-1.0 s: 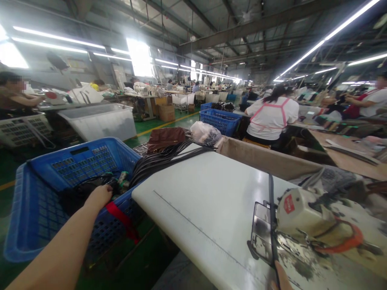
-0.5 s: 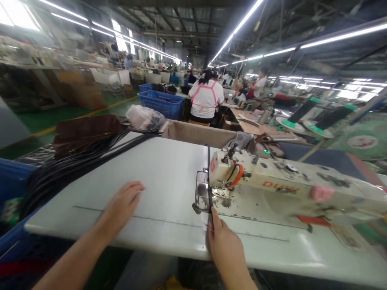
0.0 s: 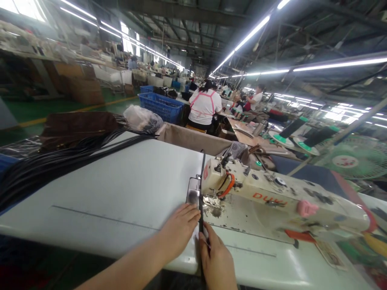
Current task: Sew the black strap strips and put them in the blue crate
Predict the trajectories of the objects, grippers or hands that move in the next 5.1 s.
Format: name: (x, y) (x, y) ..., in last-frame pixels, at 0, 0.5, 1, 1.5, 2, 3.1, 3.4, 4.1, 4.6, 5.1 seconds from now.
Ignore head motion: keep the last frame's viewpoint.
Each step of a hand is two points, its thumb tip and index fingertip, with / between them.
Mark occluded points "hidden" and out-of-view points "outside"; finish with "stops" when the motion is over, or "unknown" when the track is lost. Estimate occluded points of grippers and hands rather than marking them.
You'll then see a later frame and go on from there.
black strap strip: (201, 206) (200, 204) (200, 187) (201, 174) (203, 165) (191, 161) (185, 166) (175, 174) (178, 185) (181, 194)
small thread snips: (207, 240) (216, 241) (216, 243) (215, 244) (214, 245) (214, 247) (214, 247) (214, 248) stops
left hand: (195, 223)/(203, 215) (200, 229)/(201, 211) (200, 227)/(201, 212) (199, 219)/(201, 206) (197, 212)/(201, 203) (198, 193)/(200, 191) (194, 195)/(195, 195) (191, 200)/(194, 201) (195, 214)/(198, 207) (193, 221)/(198, 208)
right hand: (203, 234)/(202, 222) (208, 231)/(204, 230) (208, 232)/(204, 232) (209, 234)/(203, 233) (208, 236)/(203, 236) (210, 238)/(205, 237) (211, 238)/(205, 237) (211, 240)/(204, 238) stops

